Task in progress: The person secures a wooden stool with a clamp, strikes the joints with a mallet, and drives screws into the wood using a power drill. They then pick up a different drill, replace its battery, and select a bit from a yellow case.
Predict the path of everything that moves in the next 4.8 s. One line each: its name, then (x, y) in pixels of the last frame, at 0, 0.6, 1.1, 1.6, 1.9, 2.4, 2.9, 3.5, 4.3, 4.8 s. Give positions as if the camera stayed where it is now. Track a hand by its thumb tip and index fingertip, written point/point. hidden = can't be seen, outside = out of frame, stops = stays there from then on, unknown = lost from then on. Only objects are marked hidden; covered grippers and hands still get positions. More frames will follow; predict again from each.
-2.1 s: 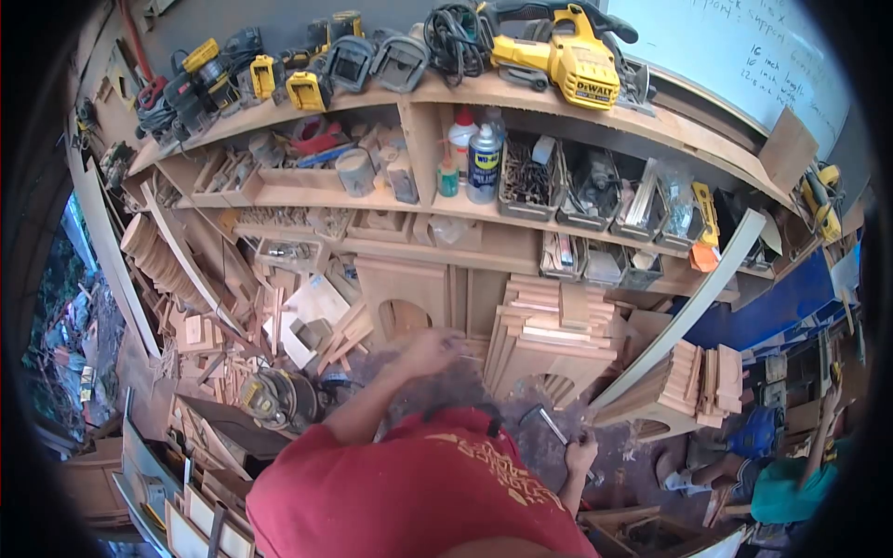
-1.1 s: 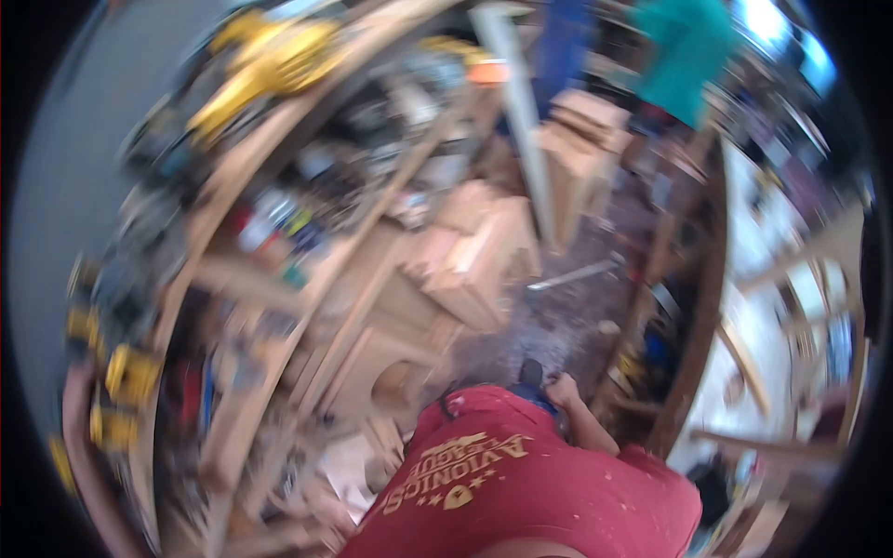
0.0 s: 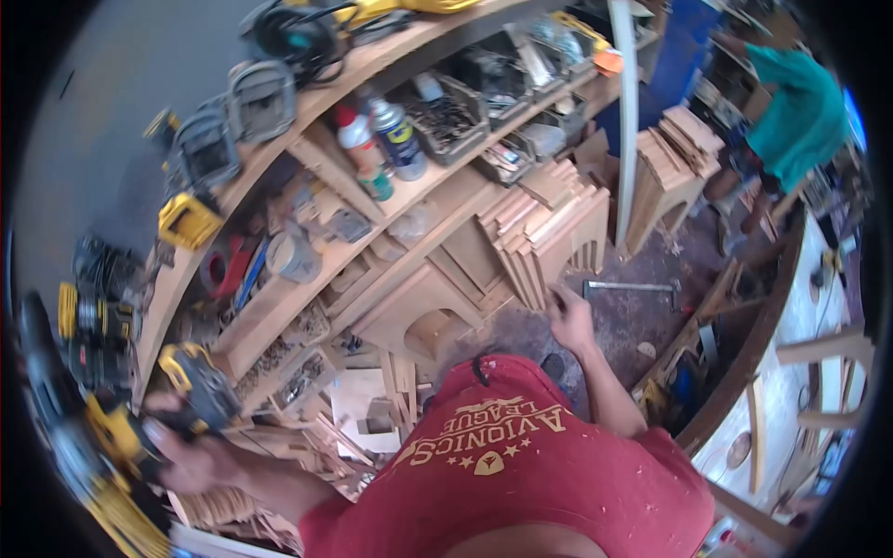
yellow and silver cordless drill: (123, 432) (646, 315) (709, 323) (729, 356) (729, 387) (736, 425) (742, 409) (741, 376) (740, 357) (759, 343)
left hand: (145, 419)/(147, 398) (613, 359)/(619, 307) (657, 291)/(664, 269) (707, 190)/(703, 180) (747, 142)/(738, 142) (775, 132)/(768, 134) (777, 115)/(773, 108) (777, 91)/(769, 97) (777, 98)/(779, 76) (773, 104)/(784, 90)
right hand: (553, 302)/(552, 289) (563, 354)/(578, 306) (690, 324)/(698, 311) (712, 337)/(722, 334) (732, 372)/(730, 371) (728, 405)/(739, 403) (730, 384)/(737, 387) (735, 354)/(738, 363) (733, 337)/(734, 351) (745, 321)/(745, 338)

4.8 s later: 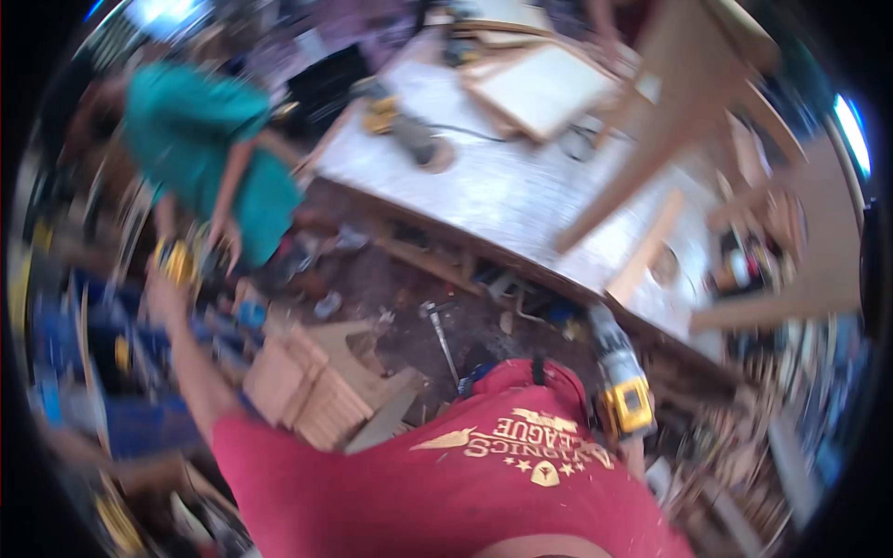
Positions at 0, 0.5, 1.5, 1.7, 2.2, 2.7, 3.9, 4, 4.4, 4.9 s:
yellow and silver cordless drill: (621, 379) (639, 377) (738, 406) (731, 404) (734, 397) (725, 390) (757, 431) (759, 428) (789, 438) (783, 414)
yellow and black drill battery: (176, 261) (279, 313) (688, 409) (689, 405) (698, 398) (678, 383) (714, 390) (712, 392) (729, 426) (681, 476)
left hand: (183, 281)/(153, 259) (193, 308)/(169, 313) (693, 403)/(689, 384) (691, 391)/(696, 385) (701, 389)/(704, 378) (681, 372)/(680, 361) (723, 394)/(710, 361) (720, 393)/(706, 361) (710, 439)/(713, 398) (702, 504)/(731, 422)
right hand: (591, 399)/(601, 379) (617, 400)/(633, 376) (716, 434)/(728, 408) (707, 437)/(728, 405) (704, 425)/(714, 401) (699, 411)/(713, 388) (731, 439)/(741, 417) (732, 439)/(743, 413) (765, 456)/(790, 408) (758, 446)/(773, 389)

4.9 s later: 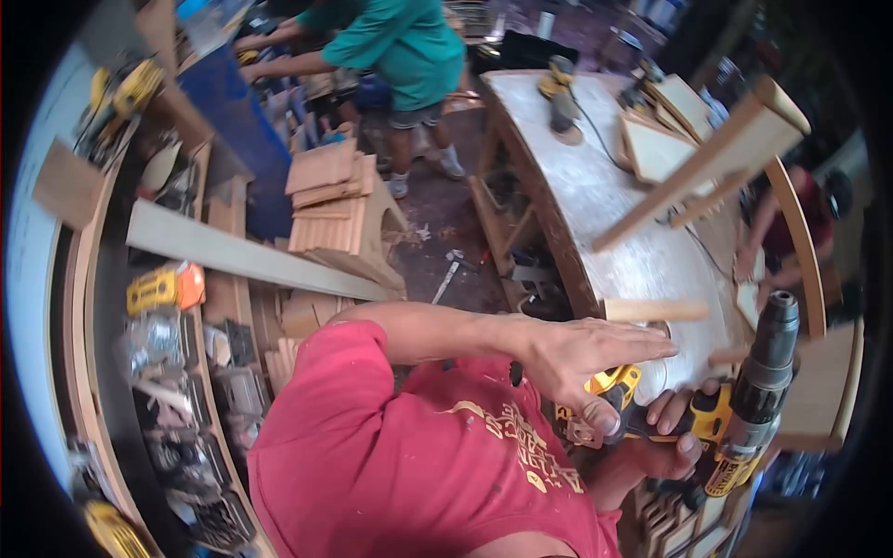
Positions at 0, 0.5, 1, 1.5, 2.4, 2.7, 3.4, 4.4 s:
yellow and silver cordless drill: (726, 412) (589, 239) (608, 153) (613, 155) (620, 170) hidden hidden (598, 154)
yellow and black drill battery: (593, 391) (499, 293) (570, 190) (572, 181) (584, 202) hidden hidden (579, 188)
left hand: (606, 424)/(676, 340) (436, 259)/(453, 236) (368, 310)/(350, 299) (389, 360)/(377, 362) (396, 353)/(389, 356) (391, 366)/(394, 374) (448, 496)/(452, 499) (453, 512)/(458, 513)
right hand: (684, 437)/(722, 376) (535, 264)/(539, 224) (577, 144)/(591, 141) (590, 148)/(594, 143) (590, 179)/(599, 178) (568, 149)/(572, 151) (429, 280)/(429, 264) (479, 351)/(483, 352)

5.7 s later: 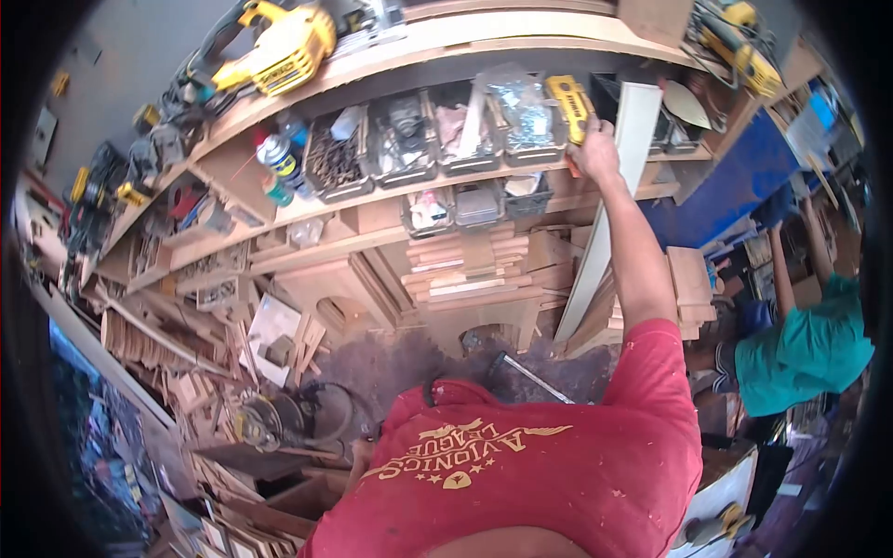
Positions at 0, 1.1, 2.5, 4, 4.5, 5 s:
yellow drill bit case: (571, 106) (435, 312) outside outside stops
left hand: (375, 436)/(369, 437) (415, 301)/(431, 303) outside outside outside outside
right hand: (572, 146)/(594, 118) (415, 362)/(443, 346) (402, 557)/outside outside stops

